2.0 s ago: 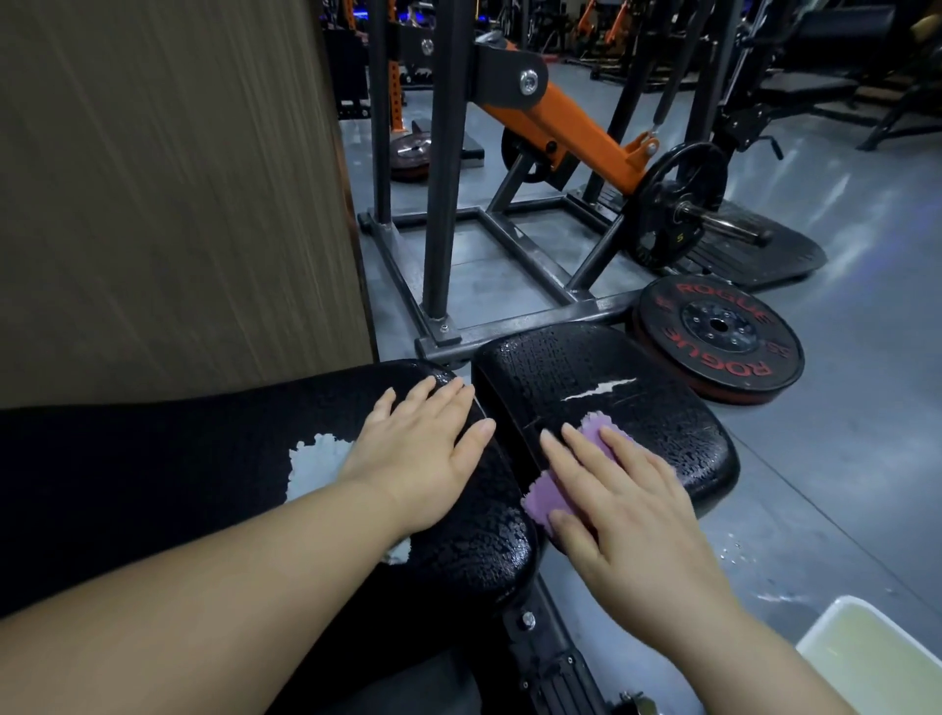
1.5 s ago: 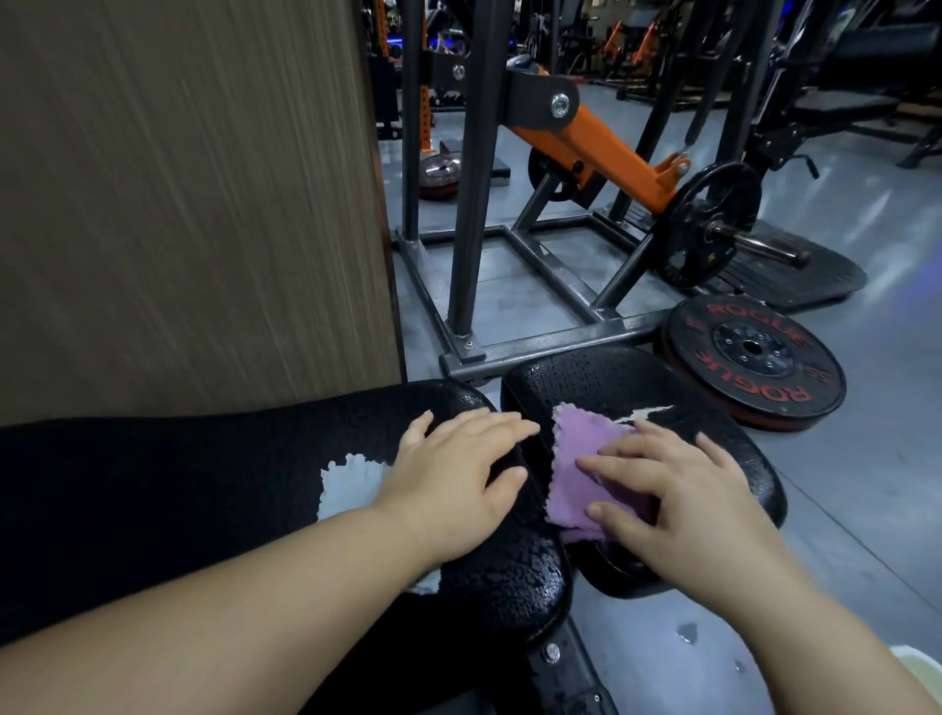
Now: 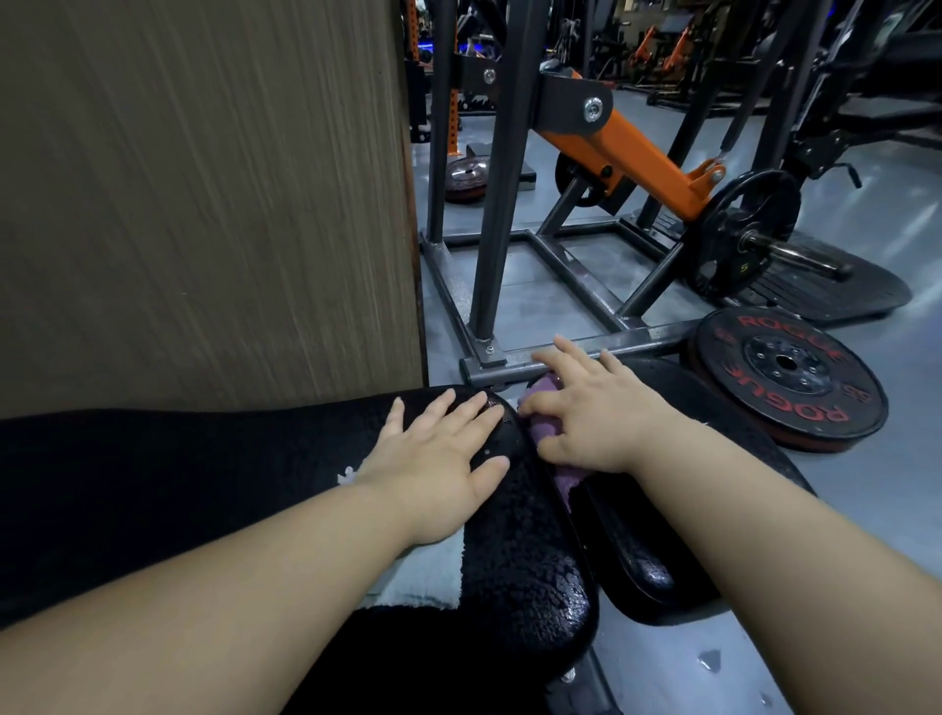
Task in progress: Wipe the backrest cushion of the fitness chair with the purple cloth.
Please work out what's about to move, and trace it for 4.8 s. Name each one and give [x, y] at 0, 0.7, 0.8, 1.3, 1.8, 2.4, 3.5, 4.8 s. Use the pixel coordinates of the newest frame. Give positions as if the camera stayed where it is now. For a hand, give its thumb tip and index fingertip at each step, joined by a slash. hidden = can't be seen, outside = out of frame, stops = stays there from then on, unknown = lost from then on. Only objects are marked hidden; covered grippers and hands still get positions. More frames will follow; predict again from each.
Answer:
purple cloth: [556, 435] [555, 438] [576, 478] [550, 427] [577, 468] [649, 559] [724, 571] [733, 570]
left hand: [503, 452]/[500, 396] [500, 453]/[499, 396] [499, 452]/[497, 396] [498, 450]/[497, 395] [495, 448]/[497, 395] [497, 446]/[497, 395] [603, 485]/[592, 417] [604, 487]/[593, 418]
right hand: [534, 440]/[507, 403] [548, 464]/[514, 416] [569, 505]/[531, 447] [544, 453]/[513, 405] [558, 483]/[527, 429] [654, 590]/[658, 519] [676, 600]/[736, 521] [709, 581]/[778, 527]

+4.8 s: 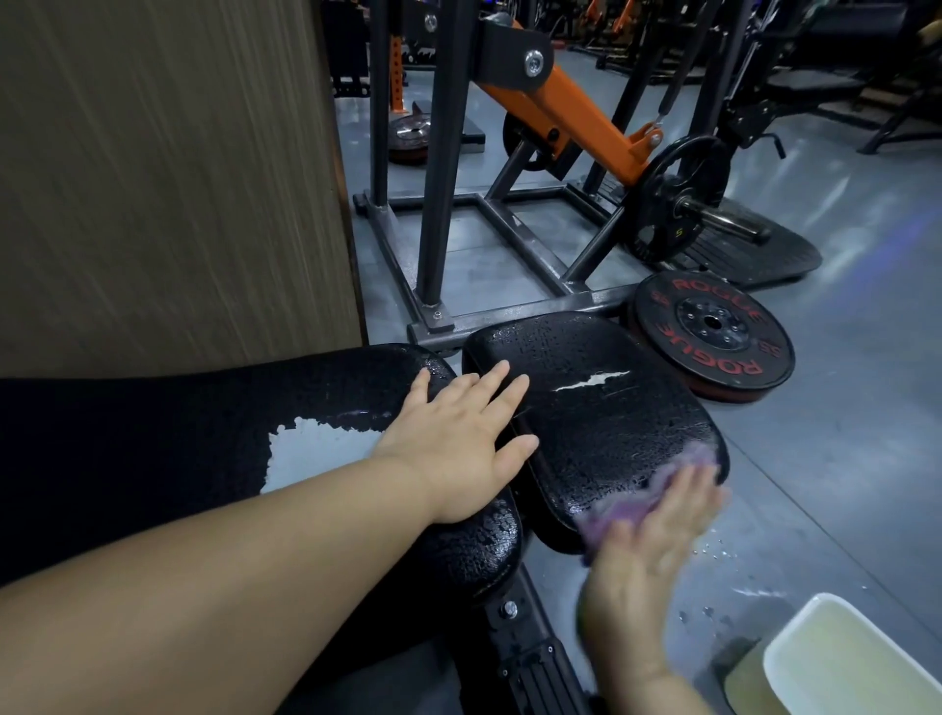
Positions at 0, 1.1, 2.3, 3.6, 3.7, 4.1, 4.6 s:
purple cloth: [645, 498] [685, 400] [651, 370] [574, 313] [553, 309] [468, 329] [455, 362]
light blue cloth: [321, 461] [321, 461] [321, 461] [321, 461] [321, 461] [321, 461] [355, 498]
left hand: [532, 432]/[525, 369] [533, 432]/[527, 368] [534, 432]/[527, 367] [536, 433]/[527, 367] [535, 435]/[527, 366] [530, 421]/[524, 368] [390, 453]/[408, 420]
right hand: [623, 509]/[684, 458] [682, 385]/[670, 411] [643, 363]/[656, 369] [577, 315]/[576, 319] [556, 307]/[550, 309] [471, 317]/[485, 335] [446, 351]/[454, 355]

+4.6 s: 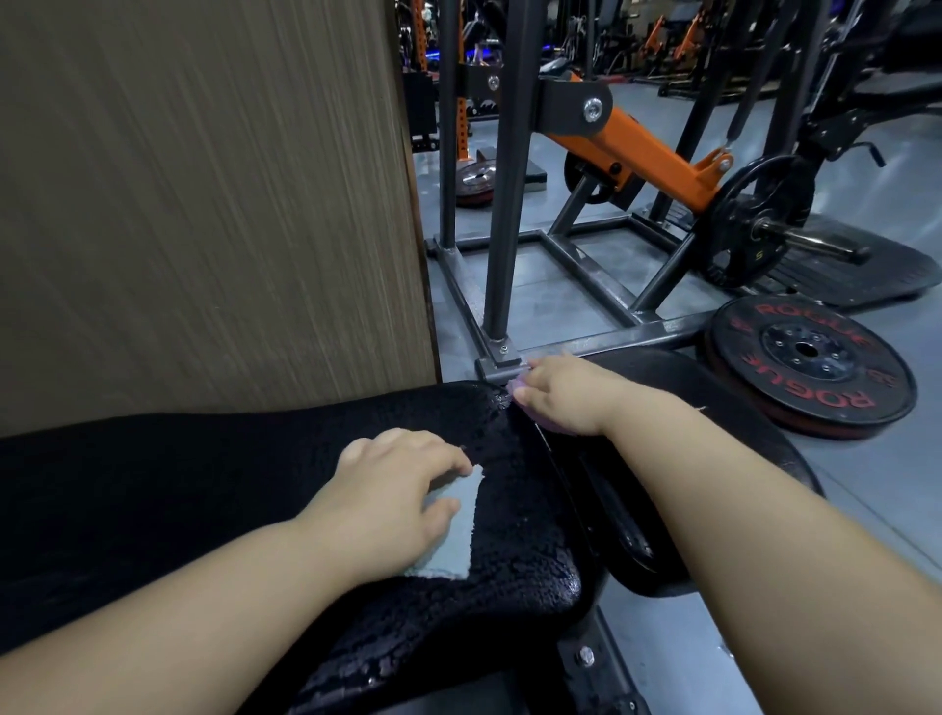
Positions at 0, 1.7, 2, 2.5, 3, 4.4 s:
purple cloth: [524, 398] [540, 539] [519, 506] [459, 402] [524, 554] [524, 559]
light blue cloth: [439, 525] [649, 434] stops
left hand: [466, 484]/[481, 454] [389, 504]/[381, 426] [383, 504]/[378, 425] stops
right hand: [515, 387]/[523, 390] [534, 561]/[499, 554] [510, 501]/[497, 442] [449, 385]/[466, 400] [508, 588]/[520, 486] [502, 617]/[544, 500]

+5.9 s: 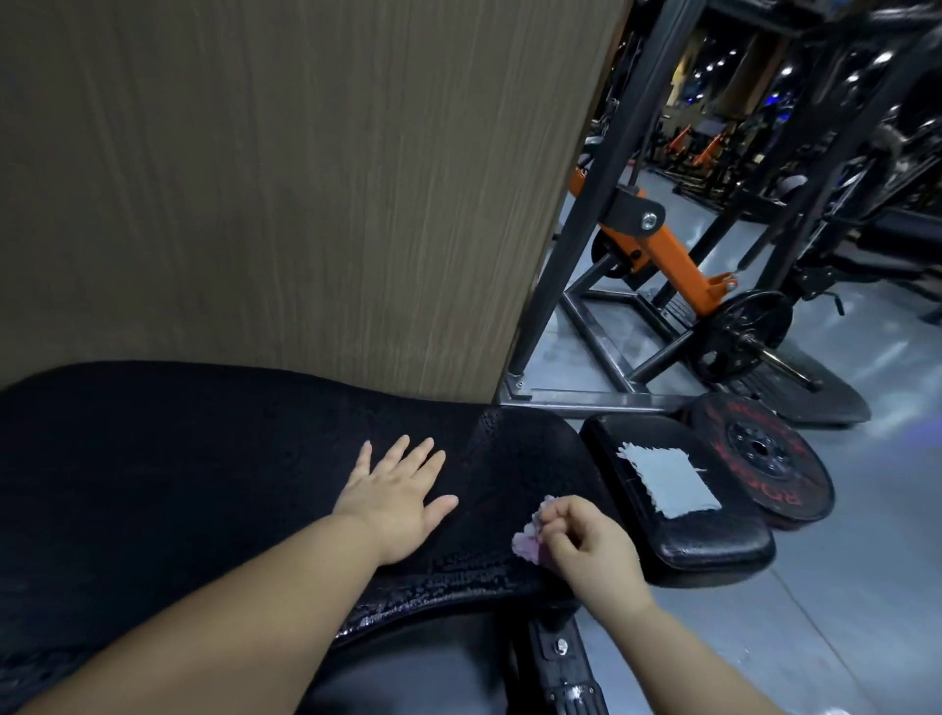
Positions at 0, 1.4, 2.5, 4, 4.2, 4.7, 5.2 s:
purple cloth: [536, 538] [479, 410] [468, 445] [443, 509] [437, 457] [418, 407] [410, 526]
left hand: [452, 491]/[441, 444] [443, 495]/[432, 441] [448, 493]/[434, 439] [403, 490]/[399, 442] [403, 490]/[396, 442] [400, 487]/[396, 441] [388, 476]/[382, 439]
right hand: [553, 531]/[538, 530] [470, 402]/[480, 385] [458, 441]/[464, 406] [430, 504]/[444, 455] [426, 455]/[439, 418] [416, 395]/[423, 384] [396, 525]/[409, 471]

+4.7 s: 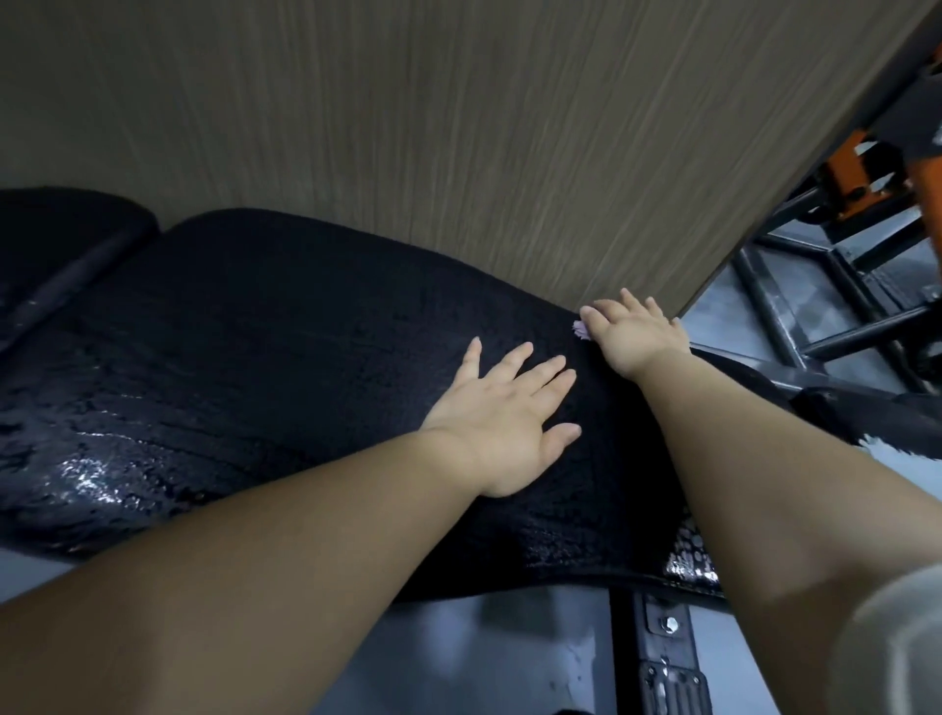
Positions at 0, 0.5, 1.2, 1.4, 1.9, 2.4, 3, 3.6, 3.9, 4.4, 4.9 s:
purple cloth: [584, 327] [584, 468] [628, 523] [585, 493] [567, 360] [575, 305] [546, 490] [536, 485] [544, 407] [550, 314] [543, 300]
left hand: [573, 418]/[568, 361] [567, 402]/[556, 355] [631, 469]/[632, 393] [631, 537]/[629, 453] [602, 378]/[601, 339] [611, 315]/[600, 298] [588, 548]/[595, 463] [582, 534]/[583, 455] [590, 439]/[585, 385] [587, 330]/[574, 300] [585, 315]/[571, 293]
right hand: [588, 312]/[592, 301] [573, 464]/[583, 401] [660, 432]/[663, 376] [688, 440]/[681, 397] [644, 424]/[644, 375] [653, 424]/[640, 371] [645, 416]/[644, 371] stops

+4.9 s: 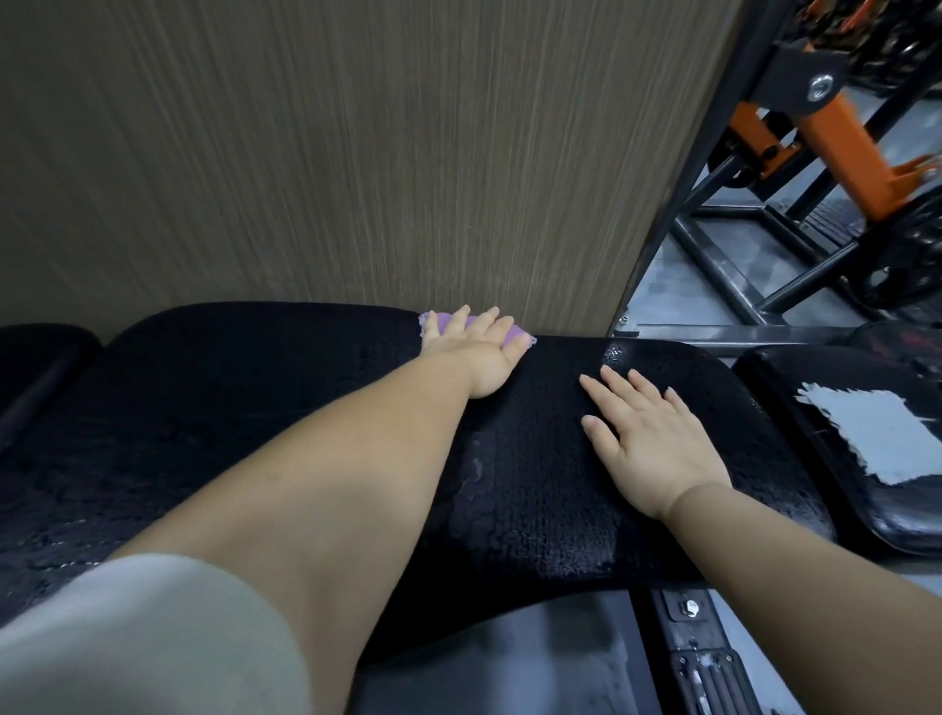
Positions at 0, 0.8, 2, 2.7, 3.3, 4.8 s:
purple cloth: [477, 329] [411, 588] [405, 354] [408, 326] [365, 519] [318, 412]
left hand: [519, 334]/[506, 314] [479, 634]/[470, 534] [454, 365]/[444, 334] [455, 333]/[447, 311] [421, 559]/[428, 483] [375, 425]/[373, 384]
right hand: [588, 413]/[583, 370] [531, 432]/[536, 392] [486, 436]/[481, 381] [476, 421]/[479, 374] [482, 424]/[484, 378] [404, 453]/[405, 395]

